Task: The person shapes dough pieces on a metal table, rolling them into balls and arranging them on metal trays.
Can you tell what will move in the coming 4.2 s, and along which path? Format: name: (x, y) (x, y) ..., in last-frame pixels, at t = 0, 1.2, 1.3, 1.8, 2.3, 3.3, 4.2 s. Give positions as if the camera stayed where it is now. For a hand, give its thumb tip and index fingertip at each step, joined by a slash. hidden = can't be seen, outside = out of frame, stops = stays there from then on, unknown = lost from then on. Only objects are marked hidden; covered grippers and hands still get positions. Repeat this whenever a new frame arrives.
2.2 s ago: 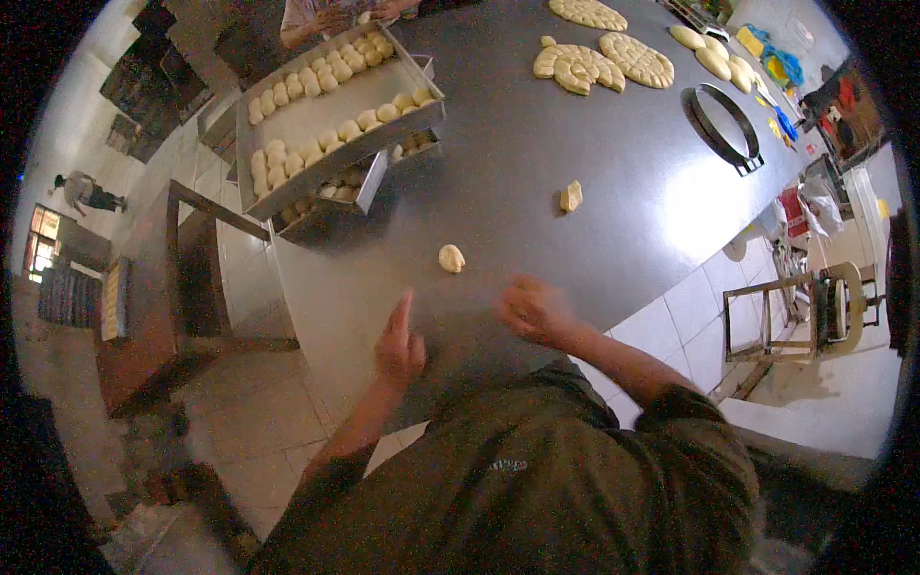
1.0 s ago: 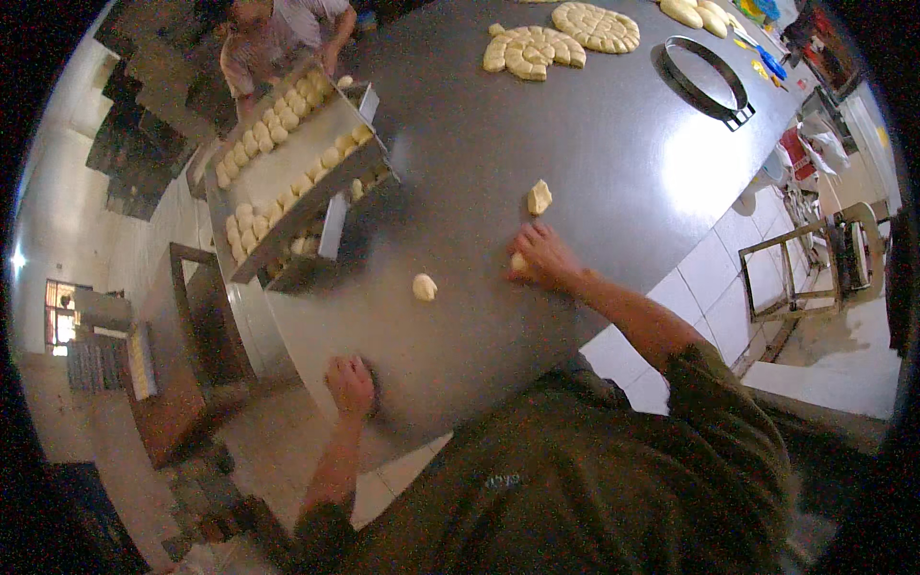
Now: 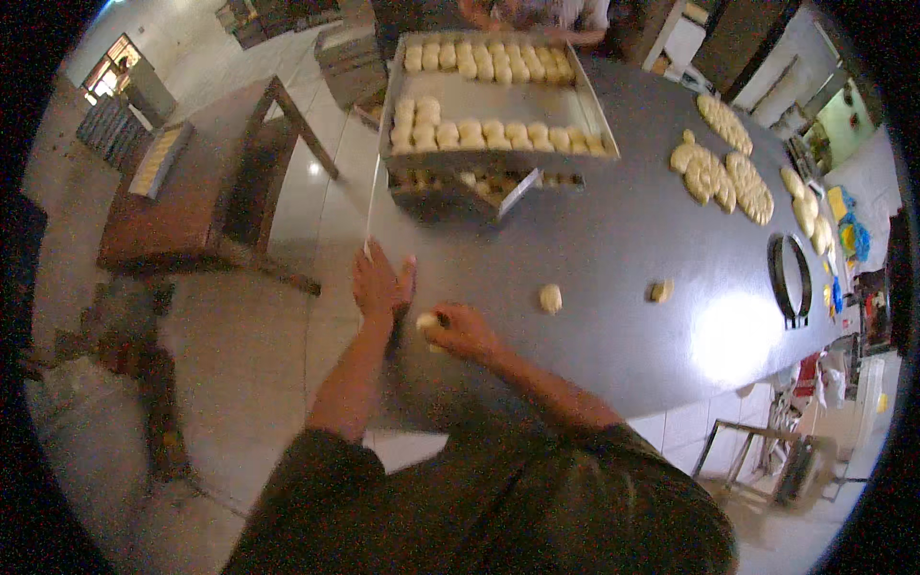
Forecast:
dough wedge: (660, 292) (693, 243) (707, 216) (663, 261) (453, 314) (399, 340) (426, 342)
small dough piece: hidden hidden hidden (644, 248) (651, 332) (642, 313) (640, 333)
left hand: (408, 262)/(367, 240) (464, 283)/(432, 253) (468, 282)/(438, 250) (485, 274)/(466, 256) (472, 324)/(462, 304) (407, 318)/(396, 313) (430, 325)/(422, 318)
right hand: (422, 338)/(429, 324) (690, 226)/(693, 232) (706, 200)/(702, 212) (640, 256)/(632, 260) (631, 327)/(646, 320) (633, 304)/(638, 300) (638, 316)/(640, 310)

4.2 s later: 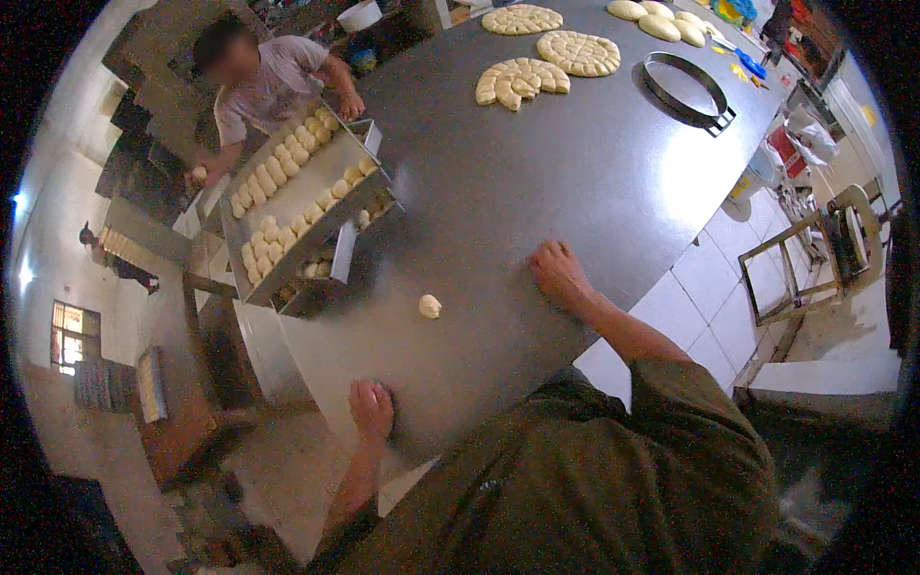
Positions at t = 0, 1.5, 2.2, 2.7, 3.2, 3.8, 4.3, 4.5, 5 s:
small dough piece: hidden hidden (509, 127) (421, 353) (393, 364) (387, 398) (380, 354) (376, 398) (392, 363)
small dough piece: hidden hidden (520, 148) (524, 204) (526, 275) (568, 270) (529, 230) (556, 251) (537, 241)
left hand: (377, 384)/(370, 383) (331, 347)/(297, 348) (326, 366)/(296, 360) (392, 331)/(396, 332) (416, 363)/(398, 358) (392, 372)/(383, 372) (389, 357)/(381, 357) (377, 360)/(367, 359) (387, 357)/(379, 358)
right hand: (538, 257)/(538, 250) (402, 141)/(412, 128) (507, 138)/(511, 139) (434, 322)/(431, 311) (505, 288)/(512, 276) (535, 262)/(536, 248) (520, 243)/(525, 234) stops

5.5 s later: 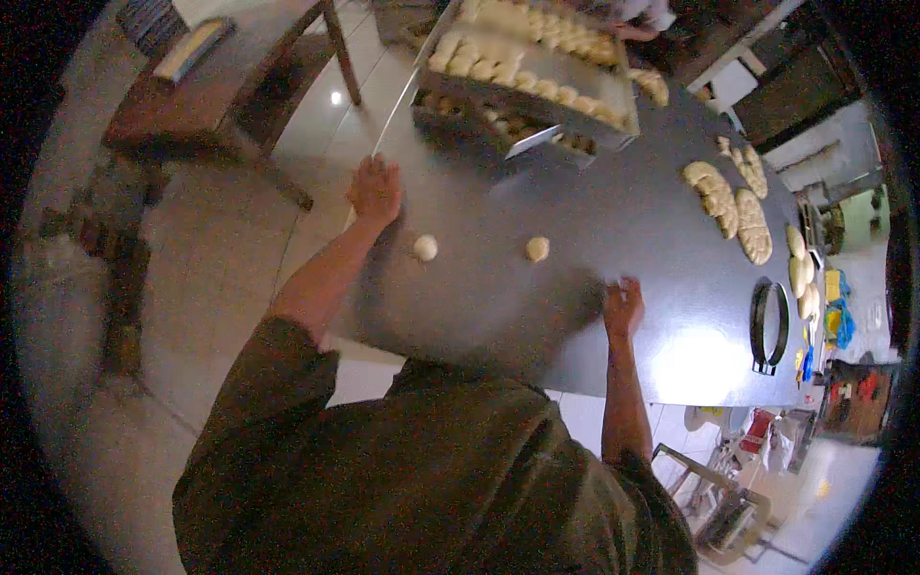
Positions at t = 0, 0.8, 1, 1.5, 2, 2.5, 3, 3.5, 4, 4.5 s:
strip of cut dough segments: (712, 200) (712, 200) (712, 200) (712, 200) (709, 202) (679, 265) (689, 241) stops
small dough piece: hidden hidden hidden hidden hidden hidden hidden hidden (572, 321) (486, 210)
small dough piece: hidden hidden hidden hidden hidden hidden hidden hidden (586, 342) (606, 370)
blocky dough piece: hidden hidden hidden hidden hidden hidden hidden hidden (557, 351) (579, 386)
small dough piece: hidden hidden hidden hidden hidden hidden (571, 276) (551, 269) (554, 278) (554, 278)
left hand: (394, 172)/(371, 155) (424, 185)/(389, 158) (407, 188)/(377, 162) (617, 250)/(626, 215) (622, 254)/(632, 213) (573, 268)/(575, 253) (474, 266)/(474, 233) (538, 287)/(552, 258) (549, 316)/(561, 289) (507, 237)/(503, 223)
right hand: (596, 289)/(606, 283) (553, 44)/(553, 60) (625, 80)/(629, 85) (703, 242)/(699, 250) (726, 204)/(717, 203) (673, 319)/(662, 317) (548, 313)/(567, 280) (542, 295)/(558, 282) (565, 354)/(578, 341) (591, 364)/(597, 355)

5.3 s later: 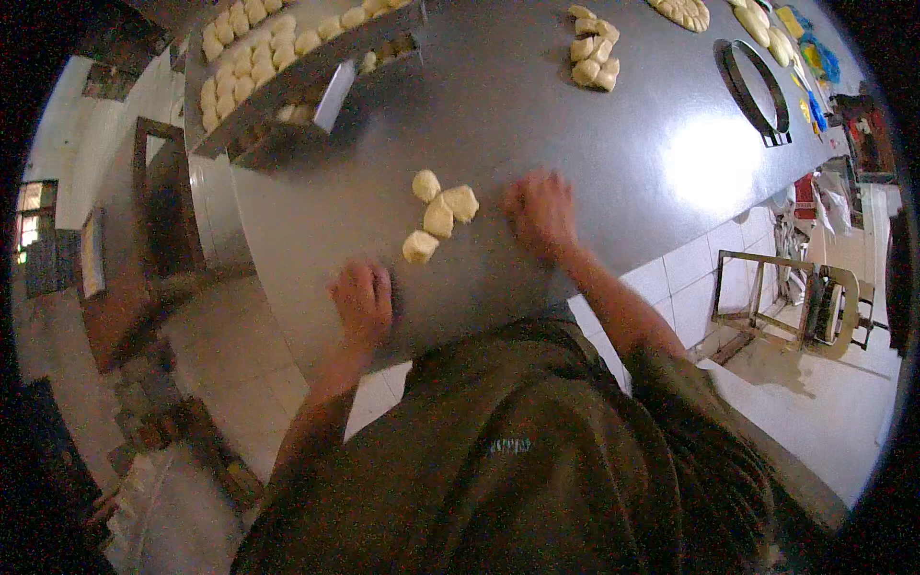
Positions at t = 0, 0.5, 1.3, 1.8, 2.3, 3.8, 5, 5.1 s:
small dough piece: (368, 290) (317, 312) (321, 227) (320, 273) (335, 254) hidden hidden hidden
small dough piece: (535, 208) (578, 198) (569, 128) (585, 176) (447, 199) hidden hidden hidden
small dough piece: (438, 217) (438, 217) (438, 217) (438, 217) hidden (384, 231) (315, 305) (307, 262)
small dough piece: (460, 203) (460, 203) (460, 203) (460, 203) hidden (599, 193) (555, 188) (548, 150)
left hand: (362, 267)/(355, 264) (328, 281)/(320, 280) (327, 247)/(317, 243) (330, 249)/(314, 236) (286, 197)/(250, 202) (377, 245)/(379, 243) (326, 261)/(320, 261) (312, 238)/(306, 240)
right hand: (527, 203)/(536, 191) (550, 206)/(560, 188) (553, 136)/(560, 128) (570, 163)/(576, 154) (412, 212)/(417, 183) (571, 186)/(576, 189) (525, 196)/(536, 171) (529, 162)/(540, 145)

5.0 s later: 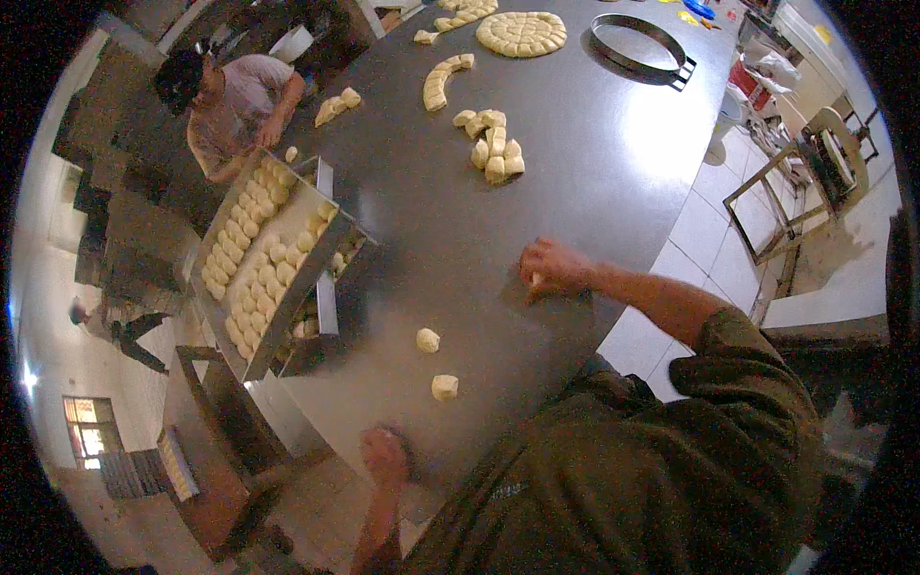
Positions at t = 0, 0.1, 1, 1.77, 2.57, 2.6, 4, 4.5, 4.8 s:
small dough piece: (391, 450) (372, 419) (405, 412) hidden hidden hidden hidden hidden hidden
small dough piece: (538, 275) (515, 247) (568, 265) (327, 183) hidden hidden hidden hidden hidden
small dough ball: hidden hidden hidden hidden hidden hidden (423, 475) (374, 406) (378, 438)
small dough ball: hidden hidden hidden hidden hidden hidden (560, 323) (538, 253) (540, 256)
left hand: (384, 414)/(379, 416) (366, 400)/(362, 402) (353, 382)/(323, 388) (355, 378)/(320, 386) (346, 376)/(311, 386) (347, 374)/(312, 383) (415, 454)/(405, 453) (390, 415)/(380, 413) (384, 429)/(375, 427)
right hand: (519, 294)/(517, 268) (507, 266)/(509, 246) (538, 274)/(538, 263) (308, 223)/(312, 205) (264, 208)/(289, 208) (265, 208)/(290, 206) (544, 318)/(550, 294) (522, 268)/(530, 255) (524, 269)/(528, 257)

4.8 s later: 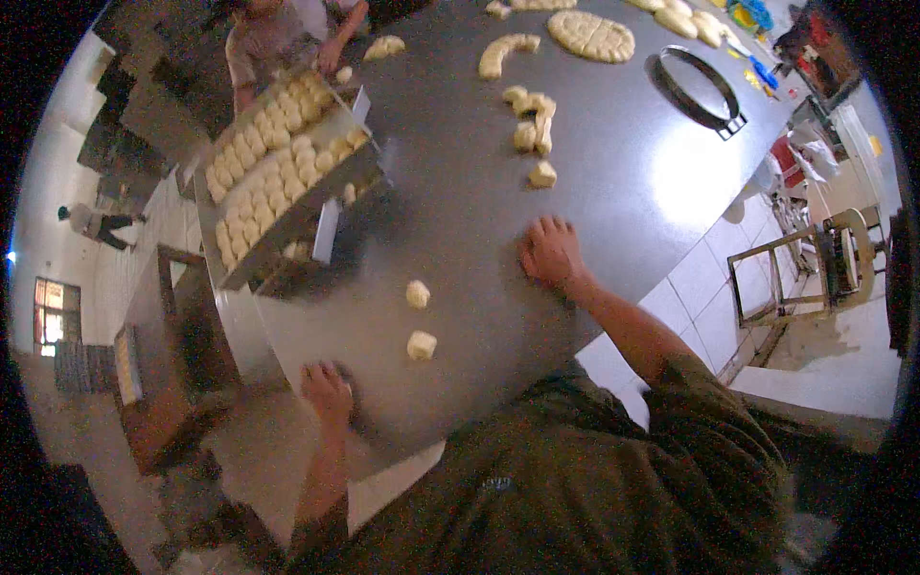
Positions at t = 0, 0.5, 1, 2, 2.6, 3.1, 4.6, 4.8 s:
small dough ball: (335, 390) (366, 378) (333, 371) (370, 351) (371, 358) (379, 380) (367, 359) (354, 361)
small dough ball: (543, 249) (524, 246) (550, 227) (439, 285) (378, 357) (447, 304) (511, 241) (528, 231)
left hand: (344, 382)/(335, 377) (359, 358)/(353, 361) (343, 351)/(336, 350) (309, 325)/(286, 327) (353, 356)/(346, 344) (375, 377)/(370, 376) (359, 342)/(354, 343) (359, 351)/(349, 346)
right hand: (524, 257)/(531, 246) (509, 227)/(513, 220) (529, 220)/(534, 214) (427, 295)/(427, 271) (368, 368)/(359, 353) (427, 310)/(423, 299) (497, 235)/(498, 229) (511, 233)/(511, 228)

